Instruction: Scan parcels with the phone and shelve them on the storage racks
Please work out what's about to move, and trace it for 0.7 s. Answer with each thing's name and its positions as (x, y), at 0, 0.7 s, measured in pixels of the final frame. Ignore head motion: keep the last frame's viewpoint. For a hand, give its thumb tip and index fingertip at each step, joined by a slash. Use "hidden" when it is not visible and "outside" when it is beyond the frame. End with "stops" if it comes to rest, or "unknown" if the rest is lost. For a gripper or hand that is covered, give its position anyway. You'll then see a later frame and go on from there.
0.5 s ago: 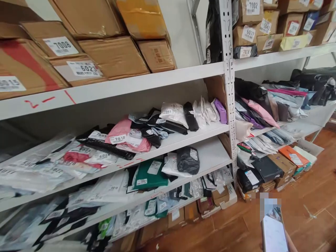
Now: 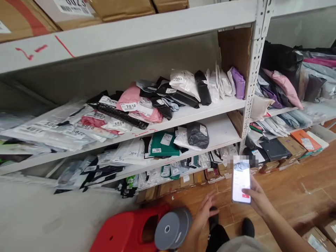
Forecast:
smartphone: (241, 181) (215, 186)
left hand: (210, 198)/(215, 193) (218, 165)/(218, 173)
right hand: (242, 190)/(242, 175) (212, 190)/(222, 180)

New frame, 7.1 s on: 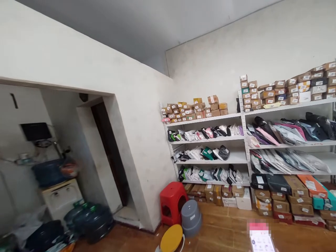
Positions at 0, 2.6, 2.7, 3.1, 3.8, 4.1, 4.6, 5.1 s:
smartphone: hidden (229, 135) (229, 135) (230, 134) (229, 134) (232, 139) (237, 152) (245, 168)
small white mailer labeled 1010: hidden (232, 128) (231, 128) (230, 126) (228, 125) (233, 130) (242, 136) (238, 140)

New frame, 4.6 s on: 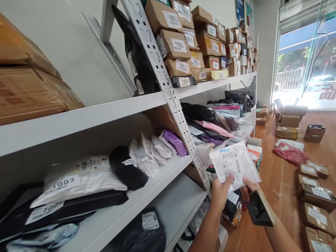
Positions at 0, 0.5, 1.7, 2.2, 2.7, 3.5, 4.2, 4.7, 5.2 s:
smartphone: (259, 221) (311, 244) hidden hidden hidden hidden hidden hidden hidden
small white mailer labeled 1010: (234, 164) (249, 188) outside outside outside outside outside hidden hidden
left hand: (233, 174)/(231, 171) (252, 204)/(245, 193) unknown

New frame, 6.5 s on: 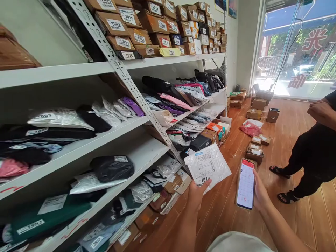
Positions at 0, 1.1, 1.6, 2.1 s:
smartphone: (246, 184) (214, 196) (213, 195) (218, 198)
right hand: (248, 169)/(243, 173) (219, 176)/(209, 183) (212, 182)/(212, 180) (213, 176)/(212, 185)

